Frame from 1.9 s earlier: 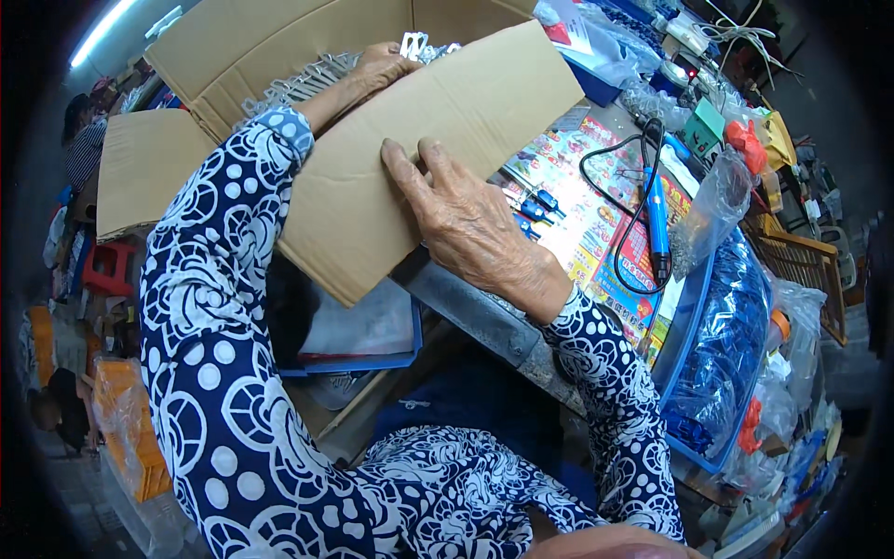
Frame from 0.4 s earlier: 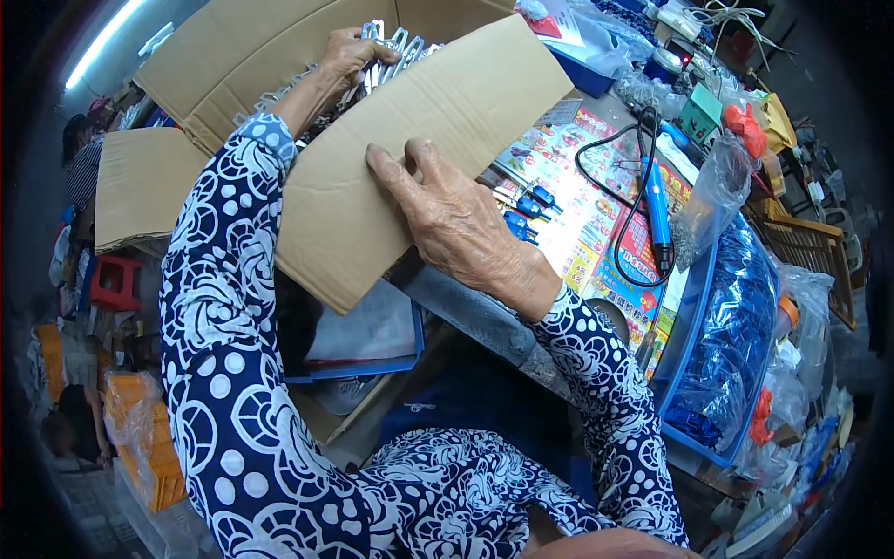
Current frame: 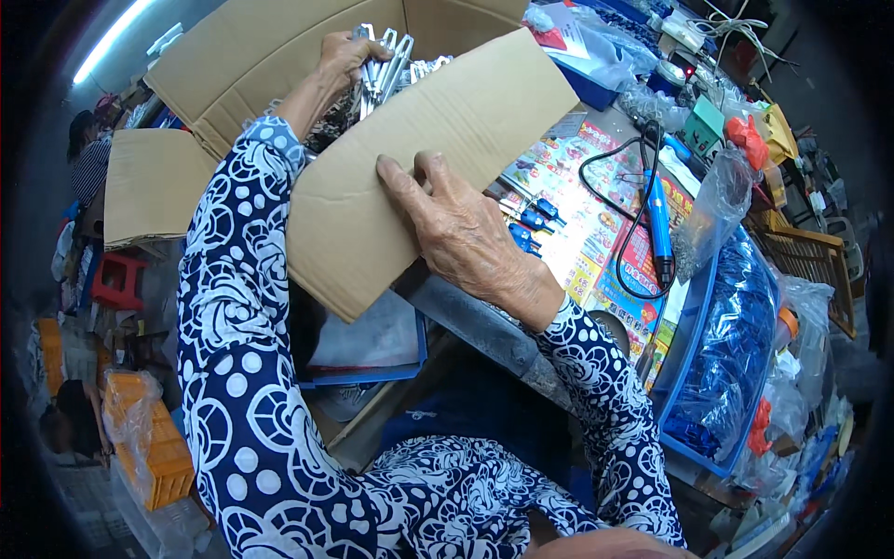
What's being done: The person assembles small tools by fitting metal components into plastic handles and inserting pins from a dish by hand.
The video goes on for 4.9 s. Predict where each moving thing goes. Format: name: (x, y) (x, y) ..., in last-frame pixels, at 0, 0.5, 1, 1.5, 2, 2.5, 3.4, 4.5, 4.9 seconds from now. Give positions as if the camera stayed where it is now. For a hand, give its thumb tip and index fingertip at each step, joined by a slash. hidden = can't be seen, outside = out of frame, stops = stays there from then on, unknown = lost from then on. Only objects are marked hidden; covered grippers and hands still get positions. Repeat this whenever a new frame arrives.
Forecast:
bunch of metal compass legs: (380, 67) (360, 29) (496, 128) (587, 226) (554, 262) (575, 279) (569, 273) (577, 276) (580, 275)
cardboard box flap: (416, 158) (430, 157) (391, 152) (399, 125) stops
left hand: (390, 53)/(381, 43) (352, 5)/(335, 6) (499, 150)/(493, 148) (586, 258)/(578, 260) (585, 292)/(578, 280) (601, 313)/(605, 293) (585, 304)/(588, 277) (590, 310)/(582, 288) (591, 301)/(587, 290)
right hand: (428, 210)/(392, 162) (435, 224)/(399, 174) (394, 306)/(379, 277) (472, 516)/(466, 512) (517, 538)/(524, 517) outside (559, 527)/(573, 511) outside outside/(694, 524)

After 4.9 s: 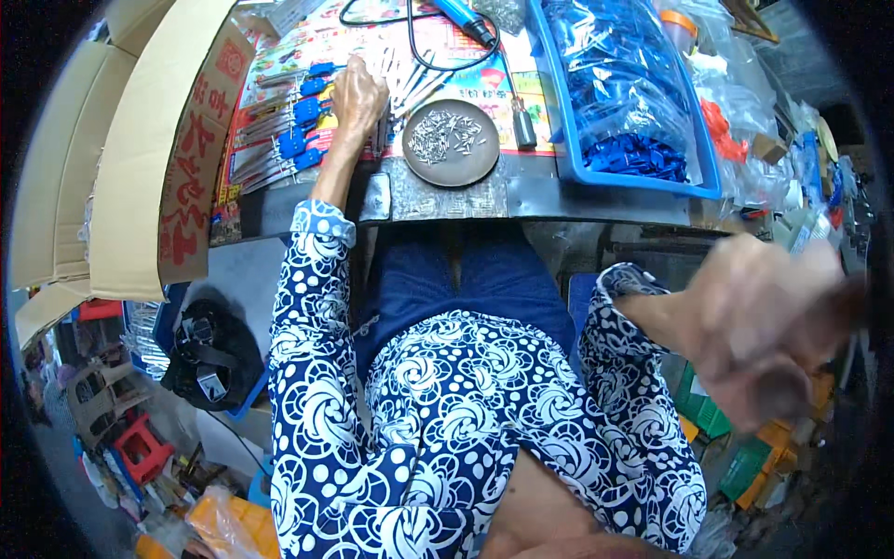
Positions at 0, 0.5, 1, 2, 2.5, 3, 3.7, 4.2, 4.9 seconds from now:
metal compass body: hidden hidden (462, 179) (522, 199) (555, 203) (463, 237) (454, 250) (469, 236) (479, 231)
left hand: (371, 74)/(362, 70) (362, 69)/(350, 56) (452, 195)/(454, 162) (528, 203)/(523, 190) (564, 208)/(559, 188) (495, 242)/(494, 236) (483, 260)/(481, 246) (490, 240)/(490, 216) (494, 237)/(494, 226)
right hand: (732, 378)/(803, 185) (538, 183)/(519, 131) (508, 176)/(490, 158) (540, 194)/(530, 183) (650, 174)/(647, 163) (615, 155)/(633, 149) (624, 176)/(627, 164) (652, 168)/(645, 164) (563, 201)/(551, 195)

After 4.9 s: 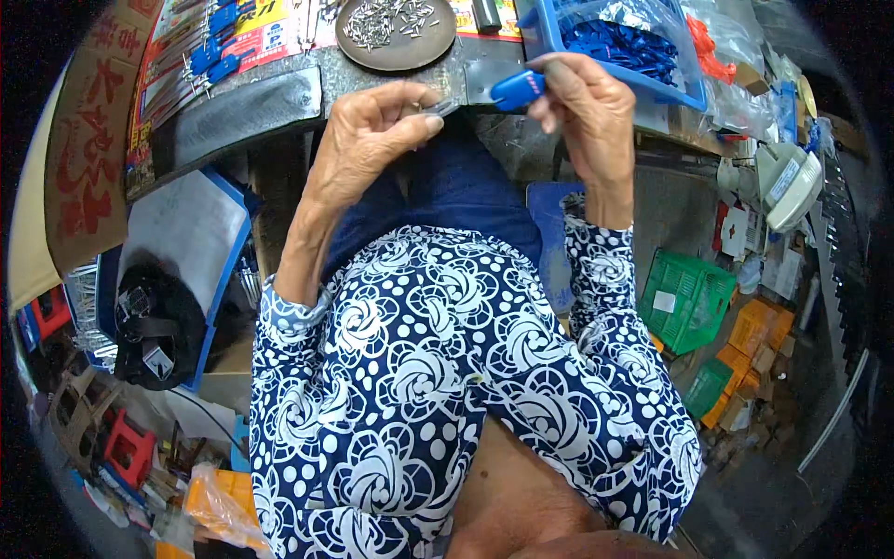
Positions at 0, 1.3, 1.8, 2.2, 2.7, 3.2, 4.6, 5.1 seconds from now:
metal compass body: (412, 115) (417, 168) (414, 191) (397, 202) (374, 221) (360, 221) (357, 236) (357, 240)
blue plastic compass handle: (517, 91) (450, 100) (441, 129) (431, 146) (411, 170) (389, 190) (385, 222) (386, 224)
left hand: (437, 122)/(438, 106) (405, 130)/(447, 139) (407, 141)/(446, 159) (397, 146)/(435, 175) (361, 169)/(370, 166) (373, 232)/(359, 196) (369, 236)/(366, 219) (370, 241)/(368, 224)
right hand: (556, 67)/(534, 59) (471, 59)/(463, 79) (448, 93)/(445, 108) (440, 114)/(440, 134) (429, 139)/(426, 161) (409, 162)/(406, 180) (398, 221)/(391, 210) (395, 232)/(389, 214)

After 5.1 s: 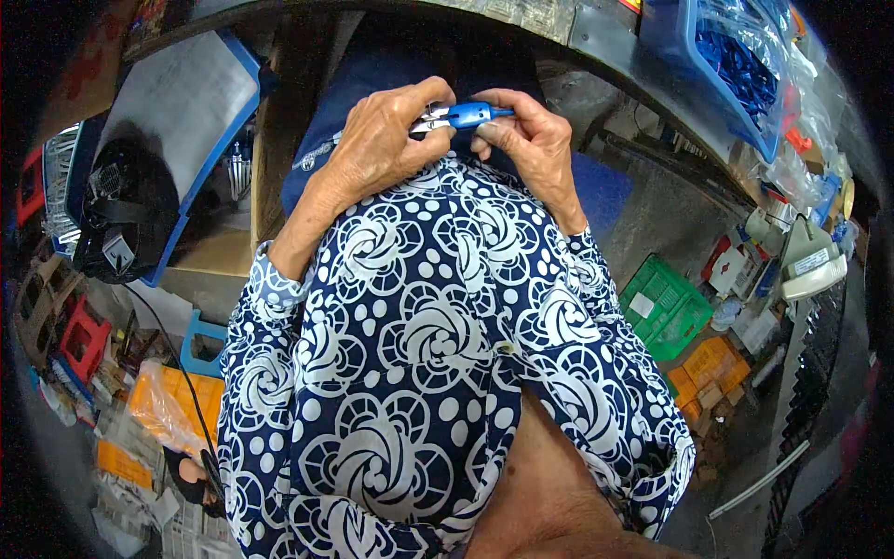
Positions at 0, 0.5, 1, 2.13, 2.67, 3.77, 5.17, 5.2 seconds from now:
metal compass body: (422, 123) (424, 130) (420, 143) (414, 166) (412, 167) (410, 167) (426, 152) (426, 152)
blue plastic compass handle: (469, 115) (469, 122) (462, 136) (449, 161) (447, 160) (442, 162) (456, 147) (457, 147)
left hand: (442, 129)/(444, 107) (442, 137)/(445, 115) (438, 149)/(438, 130) (433, 175)/(429, 156) (432, 175)/(429, 159) (429, 179)/(425, 160) (440, 158)/(437, 145) (440, 158)/(437, 145)
right hand: (480, 128)/(474, 104) (478, 130)/(474, 109) (470, 143)/(464, 125) (456, 170)/(450, 151) (456, 170)/(450, 152) (452, 171)/(444, 153) (463, 159)/(460, 135) (463, 159)/(461, 135)

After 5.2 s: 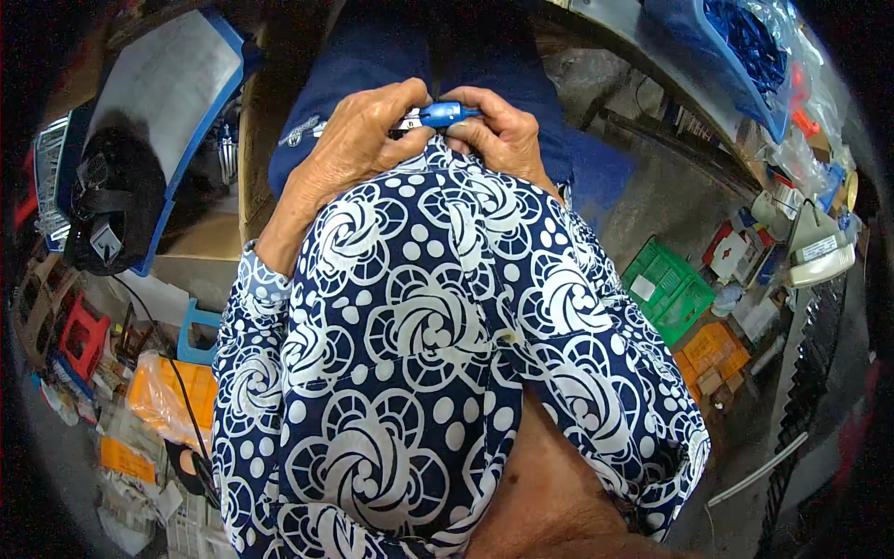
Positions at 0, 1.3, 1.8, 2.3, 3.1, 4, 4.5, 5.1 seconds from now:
metal compass body: (407, 122) (407, 125) (407, 126) (408, 126) (407, 125) (409, 124) (409, 123) (432, 34)
blue plastic compass handle: (441, 115) (442, 116) (442, 119) (441, 117) (443, 115) (442, 116) (442, 114) (483, 27)
left hand: (422, 127)/(418, 113) (427, 128)/(425, 106) (422, 134)/(422, 112) (424, 131)/(424, 108) (427, 128)/(423, 110) (428, 130)/(424, 111) (428, 125)/(424, 108) (459, 44)/(451, 15)
right hand: (450, 128)/(446, 102) (452, 127)/(445, 104) (448, 130)/(445, 103) (448, 127)/(445, 102) (451, 122)/(448, 102) (453, 124)/(449, 105) (449, 119)/(447, 99) (495, 63)/(490, 6)

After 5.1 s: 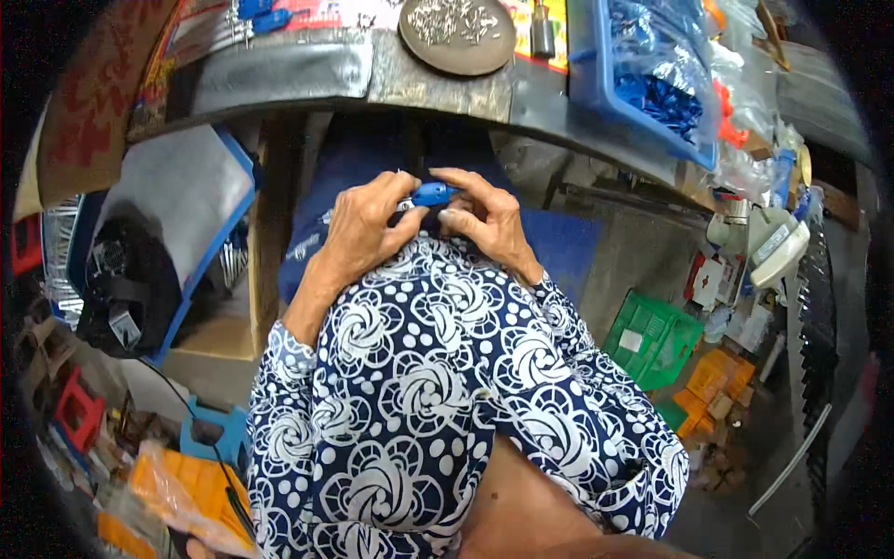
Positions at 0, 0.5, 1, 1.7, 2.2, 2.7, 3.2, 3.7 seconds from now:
metal compass body: (402, 204) (386, 161) (359, 136) (363, 106) (383, 73) (399, 64) (414, 62) (419, 105)
blue plastic compass handle: (433, 194) (426, 137) (400, 101) (390, 58) (404, 27) (423, 24) (436, 24) (450, 38)
small metal pin: hidden hidden hidden hidden (423, 18) (440, 11) (446, 16) hidden
left hand: (419, 210)/(412, 191) (422, 164)/(403, 140) (390, 124)/(384, 112) (390, 84)/(384, 76) (409, 51)/(397, 47) (430, 49)/(410, 44) (444, 51)/(427, 45) (453, 63)/(442, 60)
right hand: (443, 218)/(436, 175) (499, 37)/(501, 29) (484, 41)/(484, 37) (477, 23)/(488, 18) (434, 16)/(442, 13) (445, 10)/(457, 4) (456, 13)/outside (516, 26)/(519, 19)

